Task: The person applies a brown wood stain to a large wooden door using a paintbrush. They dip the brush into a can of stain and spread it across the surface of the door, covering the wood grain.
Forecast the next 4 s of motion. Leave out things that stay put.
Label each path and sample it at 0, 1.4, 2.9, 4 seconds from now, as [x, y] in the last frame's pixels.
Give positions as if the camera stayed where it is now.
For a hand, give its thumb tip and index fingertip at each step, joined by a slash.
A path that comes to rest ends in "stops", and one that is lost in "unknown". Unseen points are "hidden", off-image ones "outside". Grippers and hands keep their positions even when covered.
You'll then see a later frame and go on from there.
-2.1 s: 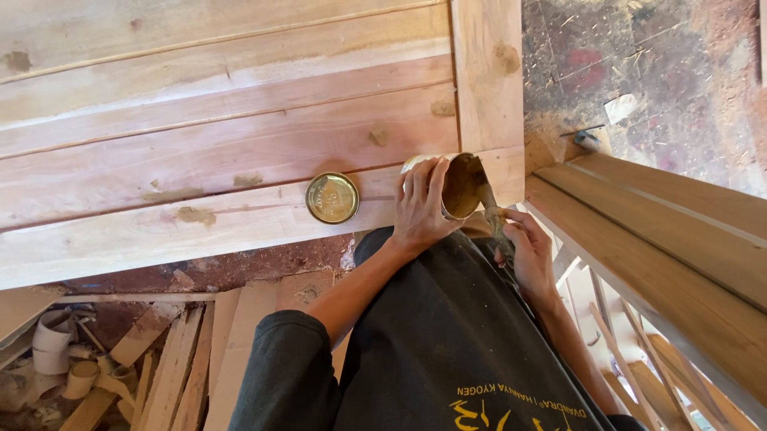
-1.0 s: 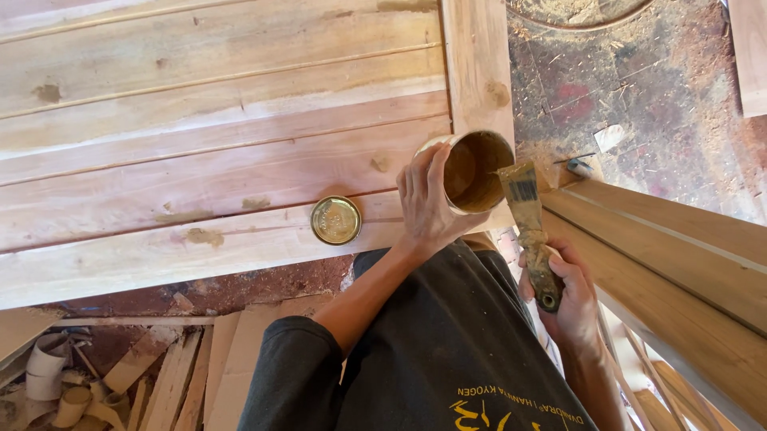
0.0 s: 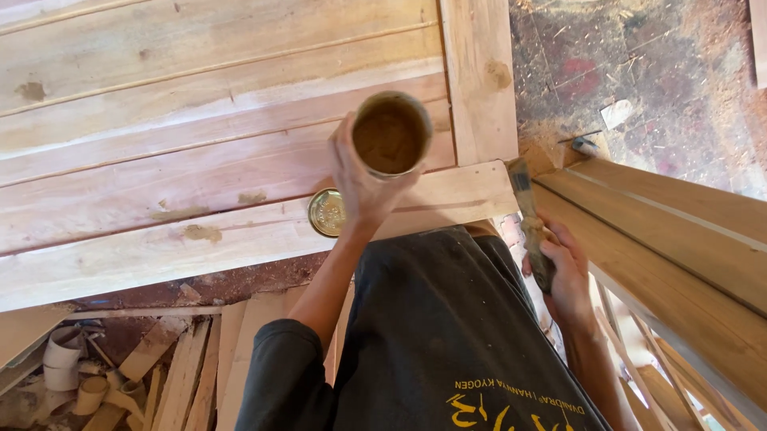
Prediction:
open can of brown wood filler: [389, 135] [395, 156] [395, 179] [393, 180]
putty knife: [531, 224] [480, 175] [500, 167] [511, 170]
left hand: [413, 162]/[357, 114] [425, 179]/[360, 132] [408, 216]/[374, 154] [407, 216]/[373, 154]
right hand: [542, 244]/[535, 215] [475, 202]/[474, 172] [498, 194]/[495, 165] [511, 197]/[509, 168]

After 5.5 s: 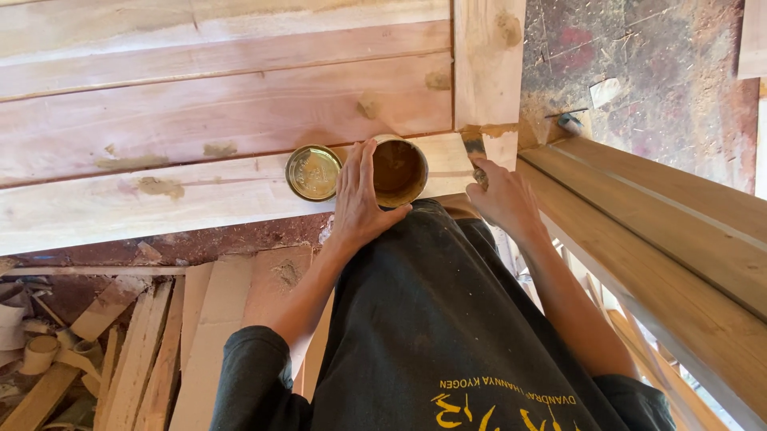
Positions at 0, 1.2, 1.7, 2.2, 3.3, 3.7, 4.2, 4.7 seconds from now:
open can of brown wood filler: [394, 171] [393, 168] [393, 175] [339, 151] [326, 183] [361, 225] [358, 219] [362, 205]
putty knife: [478, 162] [545, 134] [562, 143] [510, 194] [544, 184] [557, 168] [519, 193] [469, 177]
left hand: [409, 209]/[373, 141] [406, 204]/[370, 141] [407, 207]/[381, 142] [364, 175]/[309, 119] [356, 201]/[285, 164] [388, 246]/[324, 215] [384, 241]/[327, 208] [385, 227]/[334, 189]
right hand: [470, 186]/[471, 162] [563, 152]/[543, 133] [582, 168]/[564, 144] [517, 206]/[510, 172] [554, 208]/[553, 163] [567, 191]/[561, 149] [520, 210]/[520, 177] [465, 202]/[464, 170]

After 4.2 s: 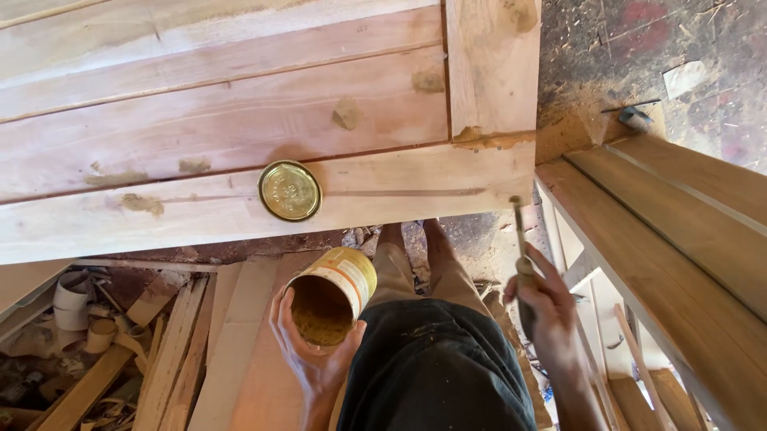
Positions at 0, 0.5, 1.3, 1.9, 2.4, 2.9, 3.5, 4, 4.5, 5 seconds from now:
open can of brown wood filler: [330, 299] [337, 277] [313, 256] [313, 255] [318, 253] [319, 254] [318, 253] [213, 215] stops
putty knife: [524, 266] [468, 236] [466, 227] [451, 231] [465, 229] [466, 228] [451, 235] [441, 243] [435, 239] [466, 239]
left hand: [360, 323]/[293, 289] [357, 312]/[295, 276] [341, 297]/[269, 256] [345, 297]/[274, 252] [345, 298]/[278, 250] [344, 296]/[281, 246] [344, 298]/[282, 249] [240, 239]/[149, 218] [239, 233]/[154, 209] [242, 235]/[155, 208]
right hand: [523, 288]/[526, 245] [463, 263]/[463, 227] [457, 256]/[464, 217] [445, 259]/[450, 223] [456, 258]/[461, 221] [460, 258]/[462, 222] [444, 267]/[446, 229] [437, 276]/[437, 237] [434, 266]/[438, 224] [479, 251]/[465, 233]

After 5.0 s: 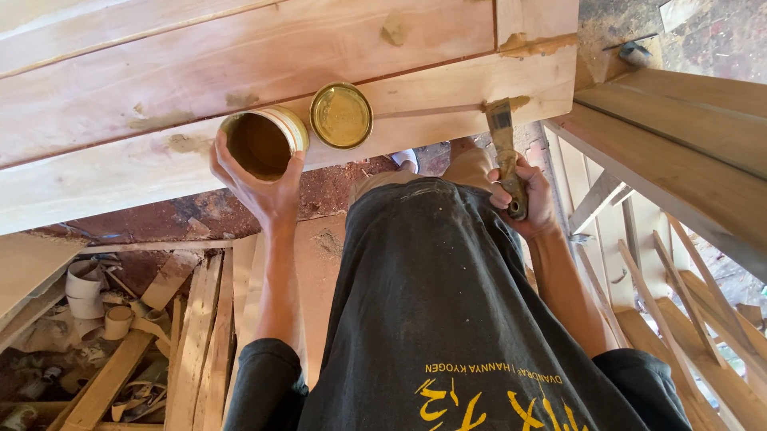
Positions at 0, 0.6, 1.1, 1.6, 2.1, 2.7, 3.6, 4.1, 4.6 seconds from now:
open can of brown wood filler: [264, 144] [267, 143] [263, 144] [264, 144] [266, 146] [246, 179] stops
round gold can lid: [342, 115] [342, 115] [342, 115] [342, 115] [342, 115] [342, 115] [328, 142] [330, 139] [339, 211]
putty knife: [507, 158] [488, 145] [493, 149] [468, 145] [499, 148] [492, 152] [489, 169] [455, 167] [438, 171]
left hand: [297, 156]/[223, 125] [300, 154]/[226, 126] [298, 155]/[223, 126] [298, 154]/[224, 127] [304, 152]/[220, 127] [337, 153]/[266, 123] [360, 163]/[329, 108] [359, 151]/[330, 96] [379, 216]/[334, 171]
right hand: [521, 168]/[506, 153] [488, 176]/[492, 138] [481, 179]/[492, 136] [462, 170]/[470, 132] [491, 175]/[497, 137] [482, 183]/[488, 148] [477, 197]/[481, 160] [456, 197]/[454, 161] [431, 198]/[433, 160]

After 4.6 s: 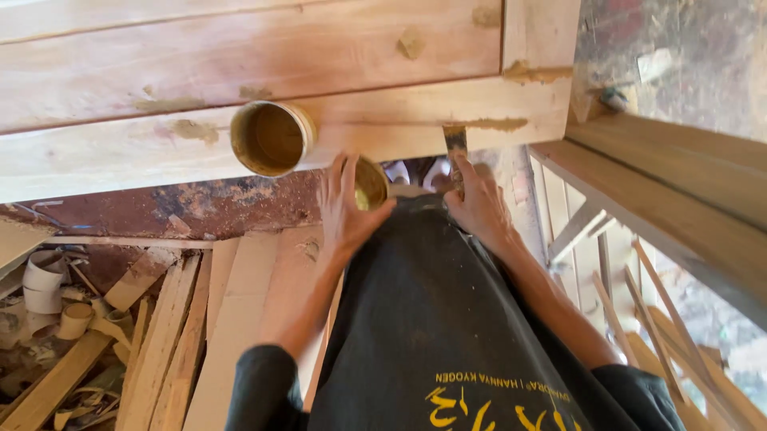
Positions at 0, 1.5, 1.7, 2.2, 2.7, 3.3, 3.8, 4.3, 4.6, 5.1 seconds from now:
round gold can lid: [364, 186] [303, 227] [303, 231] [301, 237] stops
putty knife: [458, 162] [413, 159] [400, 151] [392, 148] [402, 151] [412, 147] [418, 156] [417, 146] [425, 161] [424, 160]
left hand: [394, 200]/[356, 149] [326, 222]/[300, 212] [323, 222]/[302, 216] [317, 226]/[300, 220] [318, 225]/[299, 223] [313, 225]/[297, 225] [313, 226]/[295, 221] [313, 230]/[293, 220] [316, 230]/[297, 221] [316, 231]/[301, 222]
right hand: [449, 187]/[453, 151] [402, 190]/[411, 150] [395, 182]/[399, 143] [390, 176]/[392, 137] [397, 181]/[401, 141] [412, 177]/[412, 142] [408, 182]/[415, 145] [415, 169]/[419, 135] stops

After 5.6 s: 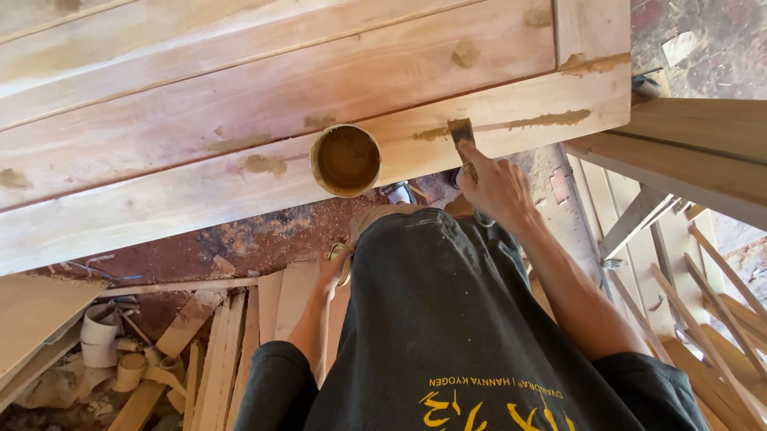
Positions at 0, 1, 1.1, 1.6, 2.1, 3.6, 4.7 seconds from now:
putty knife: [467, 162] [485, 166] [492, 170] [489, 174] [594, 200] [406, 205] [331, 147]
right hand: [468, 174]/[463, 146] [490, 185]/[483, 163] [493, 189]/[487, 165] [493, 199]/[484, 166] [607, 210]/[600, 171] [425, 235]/[412, 202] [346, 164]/[354, 159]

